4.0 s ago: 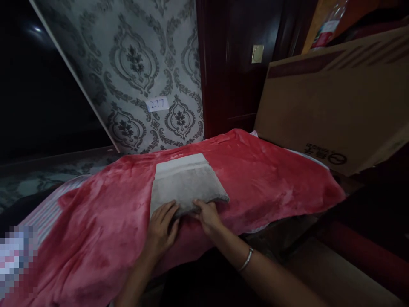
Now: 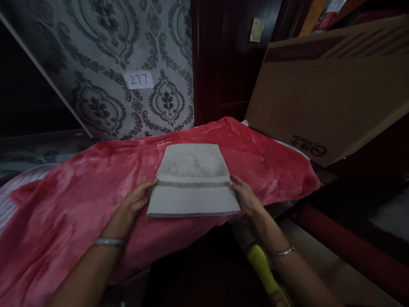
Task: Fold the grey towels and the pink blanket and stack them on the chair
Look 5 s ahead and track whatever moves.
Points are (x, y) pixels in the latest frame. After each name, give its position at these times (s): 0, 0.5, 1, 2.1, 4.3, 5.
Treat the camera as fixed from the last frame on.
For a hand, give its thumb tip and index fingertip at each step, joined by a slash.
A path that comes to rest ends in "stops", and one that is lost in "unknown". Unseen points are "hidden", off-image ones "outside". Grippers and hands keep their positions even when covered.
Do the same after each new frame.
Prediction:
grey towel with a stripe: (193, 179) (194, 177) (191, 186) (188, 186) outside outside
right hand: (227, 183)/(226, 174) (227, 184)/(223, 184) (232, 180)/(216, 185) (222, 182)/(207, 184) unknown

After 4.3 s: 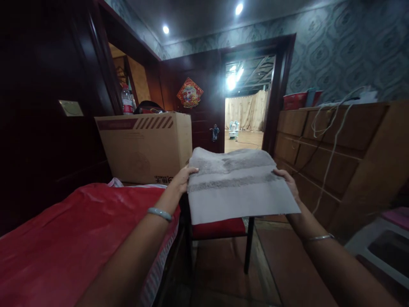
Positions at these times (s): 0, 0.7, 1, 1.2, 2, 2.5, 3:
grey towel with a stripe: (238, 182) (231, 189) (227, 189) (227, 187) (226, 190) (224, 187) (224, 196)
left hand: (199, 173)/(199, 166) (196, 177)/(196, 174) (196, 176)/(195, 173) (195, 176)/(195, 172) (220, 195)/(212, 171) (220, 195)/(212, 173) (223, 197)/(218, 168)
right hand: (270, 172)/(259, 172) (257, 178)/(247, 176) (255, 183)/(251, 176) (253, 182)/(251, 174) (232, 193)/(230, 168) (232, 188)/(232, 170) (226, 194)/(220, 166)

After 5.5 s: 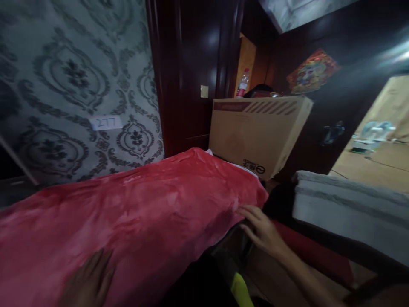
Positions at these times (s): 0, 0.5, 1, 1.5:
pink fleece blanket: (125, 226) (125, 226) (101, 258) (132, 241)
left hand: (105, 275)/(110, 261) (105, 275)/(108, 258) outside outside
right hand: (244, 223)/(236, 212) (183, 215)/(181, 205) (189, 222)/(186, 211) unknown

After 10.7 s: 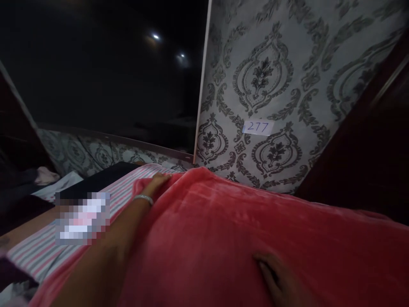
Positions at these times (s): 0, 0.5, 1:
right hand: (264, 264)/(253, 259) (262, 258)/(253, 257) (262, 256)/(251, 248)

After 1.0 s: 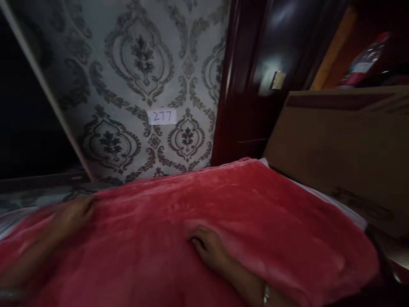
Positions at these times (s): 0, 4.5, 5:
pink fleece blanket: (176, 239) (178, 224) (189, 216)
right hand: (196, 240)/(186, 241) (262, 164)/(262, 161) (322, 196)/(325, 201)

